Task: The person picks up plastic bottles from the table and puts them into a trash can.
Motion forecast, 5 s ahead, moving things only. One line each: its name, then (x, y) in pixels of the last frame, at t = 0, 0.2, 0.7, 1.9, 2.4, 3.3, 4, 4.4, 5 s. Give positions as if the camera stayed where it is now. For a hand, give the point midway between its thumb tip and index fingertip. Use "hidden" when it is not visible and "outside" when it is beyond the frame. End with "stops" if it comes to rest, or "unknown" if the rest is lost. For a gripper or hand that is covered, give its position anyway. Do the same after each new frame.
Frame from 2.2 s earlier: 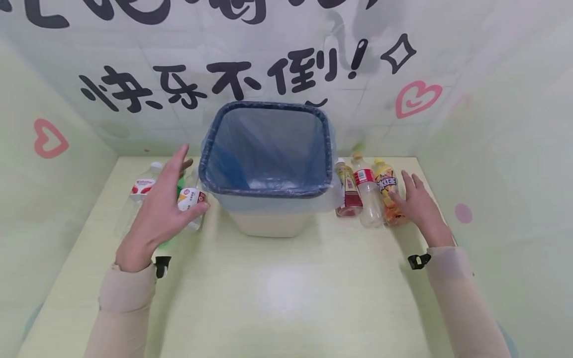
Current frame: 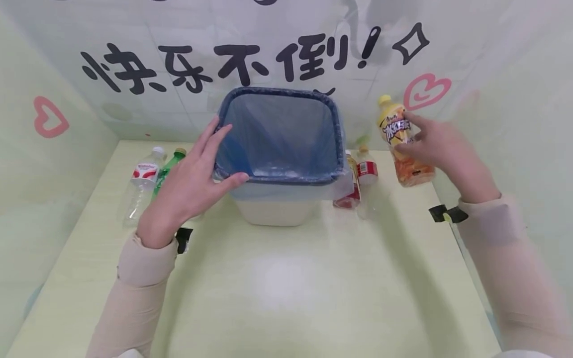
yellow-label iced tea bottle: (402, 141) (404, 130) (399, 117) (306, 112) (290, 125) (281, 142) (262, 171) stops
right hand: (388, 129) (390, 117) (384, 102) (289, 100) (270, 116) (264, 136) unknown

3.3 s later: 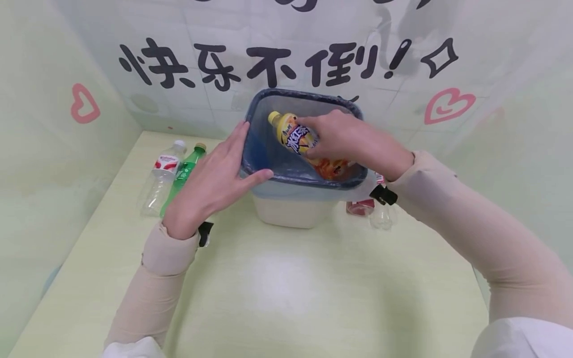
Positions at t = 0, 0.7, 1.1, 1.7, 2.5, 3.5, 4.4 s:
yellow-label iced tea bottle: (307, 144) (287, 171) stops
clear bottle with red label and yellow cap: (382, 211) (382, 211) (382, 211) (382, 211) (382, 211) (382, 211) (380, 183)

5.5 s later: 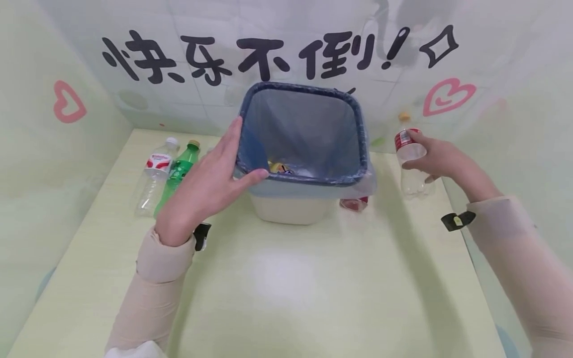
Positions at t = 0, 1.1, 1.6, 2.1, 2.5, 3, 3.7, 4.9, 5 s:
clear bottle with red label and yellow cap: (412, 158) (431, 121) (368, 96) (334, 101) (311, 107) (308, 114) (298, 154) stops
right hand: (394, 149) (410, 110) (348, 95) (311, 97) (288, 100) (286, 111) (292, 113) (362, 116) unknown

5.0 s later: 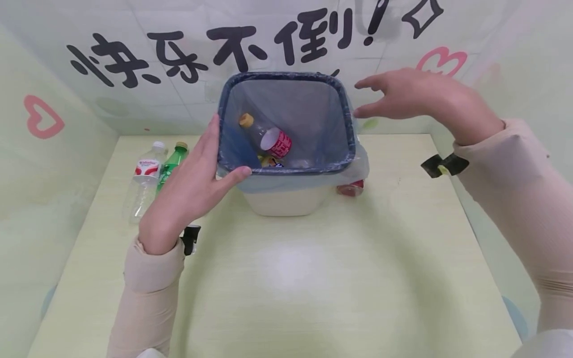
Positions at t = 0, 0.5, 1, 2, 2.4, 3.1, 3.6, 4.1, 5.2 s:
red and gold bottle with white cap: (350, 187) (350, 187) (350, 187) (350, 187) (350, 187) (347, 185) (350, 184) (358, 178) (392, 122)

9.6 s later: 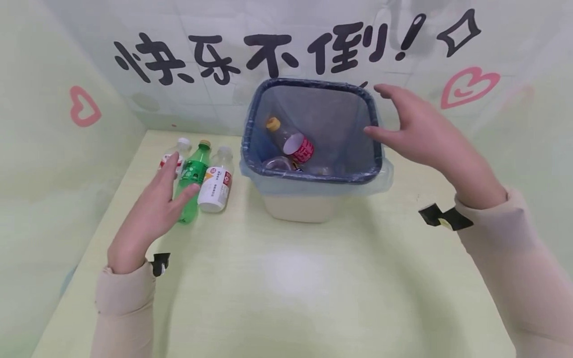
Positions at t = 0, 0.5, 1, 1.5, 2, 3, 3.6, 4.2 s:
clear water bottle with white and red label: (170, 164) (170, 164) (170, 164) (170, 164) (170, 164) (169, 167) (169, 147) (183, 82)
left hand: (179, 170) (176, 173) (162, 185) (158, 183) (161, 188) (155, 178) (154, 156) (166, 99)
right hand: (361, 107) (370, 119) (375, 136) (366, 141) (362, 143) stops

